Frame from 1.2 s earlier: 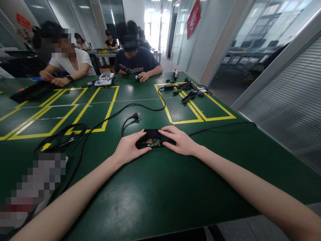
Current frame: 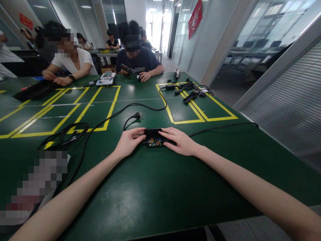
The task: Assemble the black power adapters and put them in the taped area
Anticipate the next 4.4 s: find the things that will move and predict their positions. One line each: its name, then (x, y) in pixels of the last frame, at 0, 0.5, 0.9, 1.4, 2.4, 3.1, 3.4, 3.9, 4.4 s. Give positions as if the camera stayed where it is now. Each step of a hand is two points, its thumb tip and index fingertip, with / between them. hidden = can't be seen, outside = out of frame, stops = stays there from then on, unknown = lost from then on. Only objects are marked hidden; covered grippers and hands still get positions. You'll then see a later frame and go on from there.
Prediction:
black plastic adapter cover: (153, 133) (154, 135) (154, 135) (154, 135) (155, 138) (155, 139) (155, 140) (156, 140) (158, 144)
left hand: (145, 138)/(145, 131) (143, 134)/(146, 132) (142, 131)/(145, 135) (142, 130)/(145, 137) (143, 131)/(146, 138) (149, 144)/(148, 140) (149, 149)/(151, 142) (149, 149)/(151, 142) (152, 154)/(154, 142)
right hand: (162, 145)/(155, 135) (165, 143)/(158, 133) (166, 141)/(158, 130) (167, 140)/(158, 131) (168, 139)/(158, 134) (167, 139)/(159, 137) (167, 139)/(159, 139) (161, 150)/(154, 139) (161, 153)/(156, 144)

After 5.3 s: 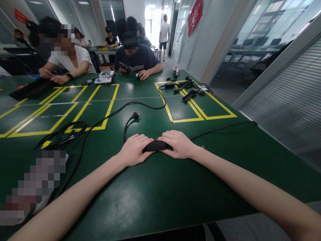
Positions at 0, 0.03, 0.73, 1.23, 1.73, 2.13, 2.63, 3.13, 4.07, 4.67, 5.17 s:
black power adapter with circuit board and cords: (157, 147) (157, 147) (156, 146) (157, 147) (155, 144) (156, 145) (157, 144) (155, 144) (197, 102) (217, 112) (221, 113)
black plastic adapter cover: (157, 144) (157, 144) (156, 144) (157, 144) (154, 141) (156, 142) (157, 141) (155, 142) (197, 100) (217, 110) (221, 111)
left hand: (154, 151)/(152, 145) (154, 151)/(152, 145) (155, 151)/(153, 142) (154, 151)/(152, 143) (154, 147)/(149, 146) (154, 150)/(148, 146) (154, 149)/(151, 145) (154, 150)/(151, 144) (149, 145)/(151, 142) stops
right hand: (157, 151)/(156, 144) (157, 151)/(156, 144) (157, 152)/(156, 145) (157, 152)/(156, 145) (159, 149)/(154, 143) (158, 150)/(152, 141) (159, 148)/(156, 140) (158, 149)/(154, 142) (192, 107)/(193, 96) (211, 114)/(211, 108) (216, 115)/(218, 113)

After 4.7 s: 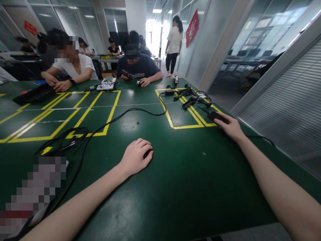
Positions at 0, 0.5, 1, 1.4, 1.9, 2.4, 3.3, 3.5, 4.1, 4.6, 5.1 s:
black power adapter with circuit board and cords: (217, 118) (221, 120) (218, 121) (220, 121) (220, 122) (218, 122) (214, 123) (191, 126) (162, 154) stops
black plastic adapter cover: (217, 116) (221, 118) (218, 119) (219, 119) (222, 117) hidden hidden hidden (158, 147) (157, 141) (157, 141)
left hand: (150, 152)/(151, 153) (151, 152)/(152, 152) (150, 153)/(152, 152) (150, 153)/(152, 152) (150, 153)/(151, 152) (150, 153)/(151, 152) (151, 153)/(151, 152) (151, 153)/(153, 150) (156, 161)/(158, 150) (156, 158)/(157, 148) (152, 153)/(152, 154)
right hand: (211, 121)/(211, 115) (216, 122)/(218, 119) (213, 125)/(214, 119) (215, 122)/(217, 119) (224, 117)/(226, 115) unknown

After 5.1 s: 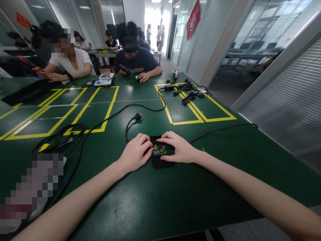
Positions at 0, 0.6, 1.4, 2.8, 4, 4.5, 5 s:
black power adapter with circuit board and cords: (160, 150) (158, 147) (157, 146) (156, 143) (156, 151) stops
left hand: (150, 149)/(150, 150) (150, 147)/(151, 147) (147, 145)/(148, 145) (145, 142)/(147, 138) (146, 142)/(138, 153) (147, 143)/(140, 154) (147, 144)/(142, 154)
right hand: (159, 159)/(154, 144) (156, 155)/(158, 147) (159, 156)/(157, 140) (164, 144)/(162, 142) (166, 149)/(165, 149) (166, 149)/(165, 150) (167, 151)/(165, 152)

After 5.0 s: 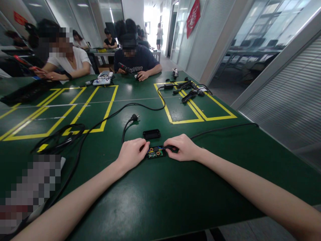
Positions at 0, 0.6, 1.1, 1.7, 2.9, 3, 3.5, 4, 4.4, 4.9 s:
black plastic adapter cover: (151, 134) (151, 134) (151, 134) (152, 136) (155, 141) (155, 140) (155, 142) (156, 147) stops
left hand: (147, 144)/(141, 154) (147, 144)/(143, 153) (145, 142)/(142, 150) (143, 141)/(146, 141) (144, 142)/(147, 139) (144, 142)/(146, 139) (142, 141)/(146, 140) (146, 142)/(147, 147) (154, 159)/(153, 150) (154, 156)/(153, 147)
right hand: (166, 151)/(164, 151) (162, 159)/(166, 153) (160, 156)/(163, 150) (159, 147)/(154, 139) (162, 143)/(157, 137) (162, 143)/(157, 137) (163, 139)/(157, 137) (162, 140)/(158, 143) (162, 144)/(158, 145) (158, 153)/(151, 145)

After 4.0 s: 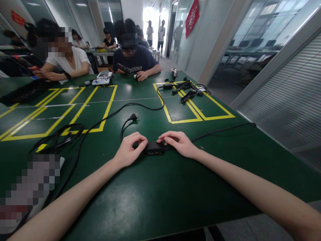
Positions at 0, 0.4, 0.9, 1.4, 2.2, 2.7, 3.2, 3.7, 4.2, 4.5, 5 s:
black power adapter with circuit board and cords: (154, 151) (154, 151) (156, 149) (156, 149) (155, 149) (154, 147) (155, 147) (156, 147) (155, 147) (155, 145) (204, 100)
black plastic adapter cover: (154, 146) (154, 147) (156, 146) (156, 146) (155, 147) (154, 145) (155, 144) (155, 144) (155, 144) (155, 143) (204, 98)
left hand: (145, 142)/(146, 147) (153, 158)/(152, 149) (153, 155)/(152, 146) (153, 153)/(152, 147) (156, 157)/(153, 144) (154, 153)/(148, 146) (155, 153)/(148, 149) (154, 152)/(150, 149) (152, 150)/(150, 148) (149, 148)/(152, 139) (152, 152)/(154, 153)
right hand: (161, 140)/(157, 142) (161, 144)/(157, 144) (157, 152)/(150, 145) (156, 153)/(152, 147) (158, 152)/(154, 147) (160, 152)/(151, 145) (157, 152)/(153, 145) (157, 152)/(153, 143) (157, 156)/(149, 144) (158, 150)/(150, 140) (195, 107)/(201, 96)

